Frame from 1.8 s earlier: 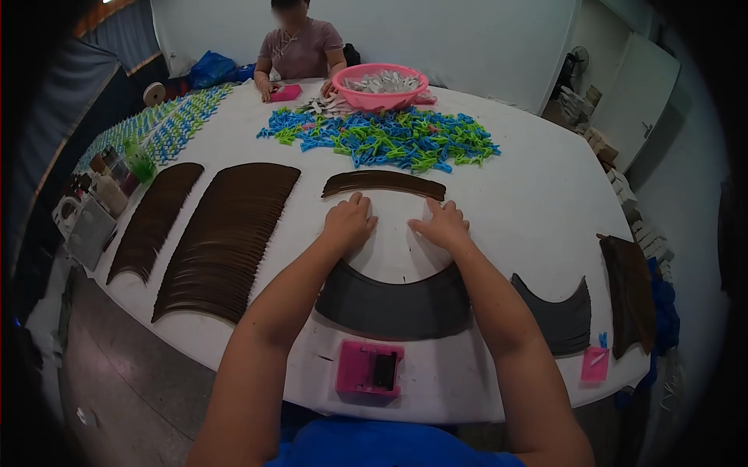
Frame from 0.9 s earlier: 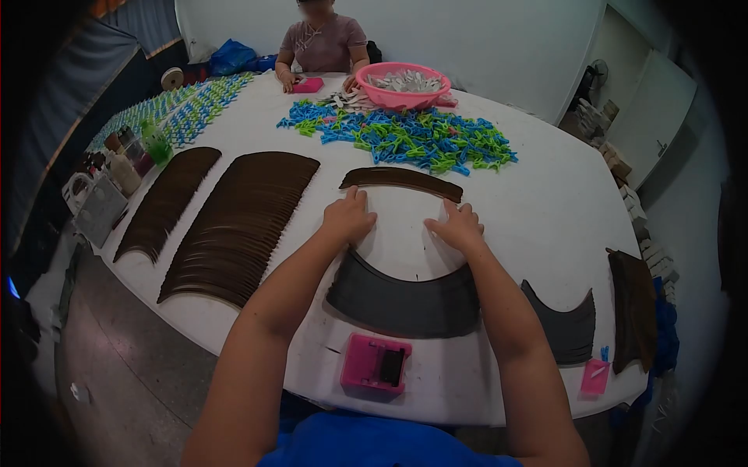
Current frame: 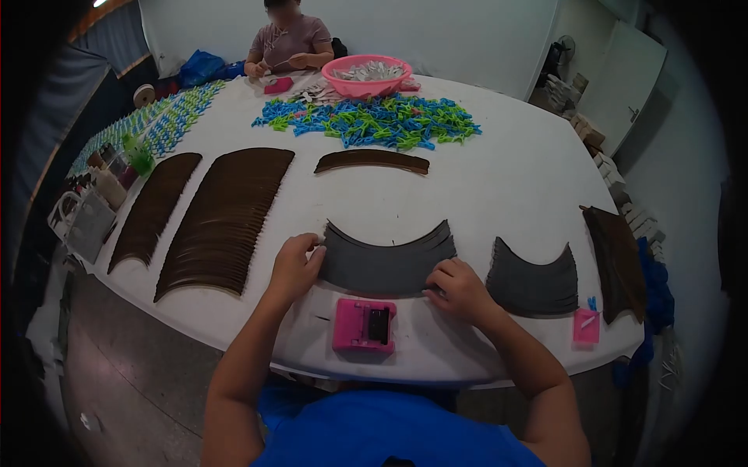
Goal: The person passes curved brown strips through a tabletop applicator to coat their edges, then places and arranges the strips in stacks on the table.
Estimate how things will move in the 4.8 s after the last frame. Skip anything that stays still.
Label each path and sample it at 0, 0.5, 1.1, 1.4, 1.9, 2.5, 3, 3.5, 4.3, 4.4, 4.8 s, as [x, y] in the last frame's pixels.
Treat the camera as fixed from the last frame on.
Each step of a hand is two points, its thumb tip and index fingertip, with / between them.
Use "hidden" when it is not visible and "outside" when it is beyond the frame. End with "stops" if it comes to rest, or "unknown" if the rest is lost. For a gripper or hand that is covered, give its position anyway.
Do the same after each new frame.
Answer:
curved brown strip with gray backing: [376, 294] [382, 295] [373, 306] [300, 279] [309, 254] [314, 250] [291, 290] [303, 305] [383, 318] [396, 318] [430, 319]
left hand: [323, 249]/[317, 240] [319, 293]/[316, 283] [361, 302]/[361, 294] [355, 308]/[358, 303] [349, 311]/[352, 310] [348, 310]/[346, 312] [340, 318]/[346, 318] [355, 327]/[360, 323] [358, 326]/[367, 322] stops
right hand: [429, 292]/[434, 284] [439, 290]/[441, 287] [419, 296]/[423, 295] [397, 310]/[399, 303] [378, 320]/[370, 310] [373, 319]/[368, 311] [390, 319]/[380, 315] [409, 322]/[392, 321] [455, 322]/[447, 321] [475, 322]/[468, 319] [504, 323]/[500, 320]

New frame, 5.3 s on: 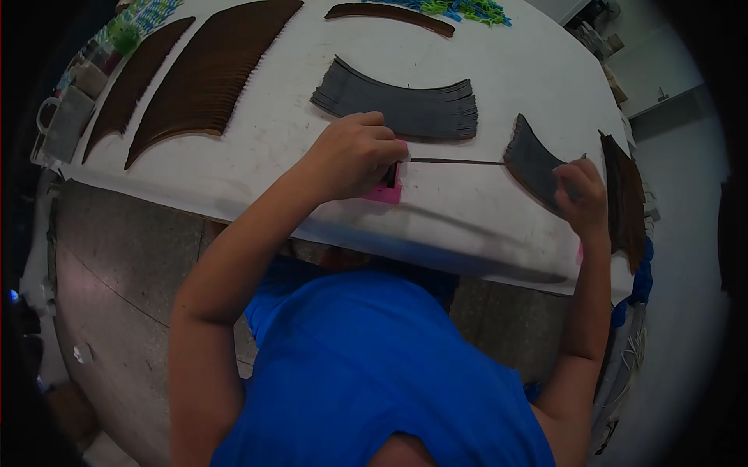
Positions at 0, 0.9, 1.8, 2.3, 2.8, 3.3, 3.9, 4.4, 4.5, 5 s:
curved brown strip with gray backing: [482, 162] [445, 148] [433, 40] [400, 14] [392, 23] [386, 22] [391, 19] stops
left hand: [386, 160]/[397, 156] [342, 135]/[347, 119] [292, 67]/[298, 57] [341, 30]/[343, 22] [381, 31]/[385, 34] [377, 47]/[372, 37] [386, 40]/[378, 28] [386, 39]/[379, 25] [386, 39]/[379, 25] [379, 39]/[367, 28]
right hand: [563, 183]/[560, 174] [552, 182]/[549, 177] [519, 102]/[528, 90] [472, 38]/[474, 34] [444, 39]/[447, 40] [433, 58]/[443, 45] [420, 52]/[438, 40] stops

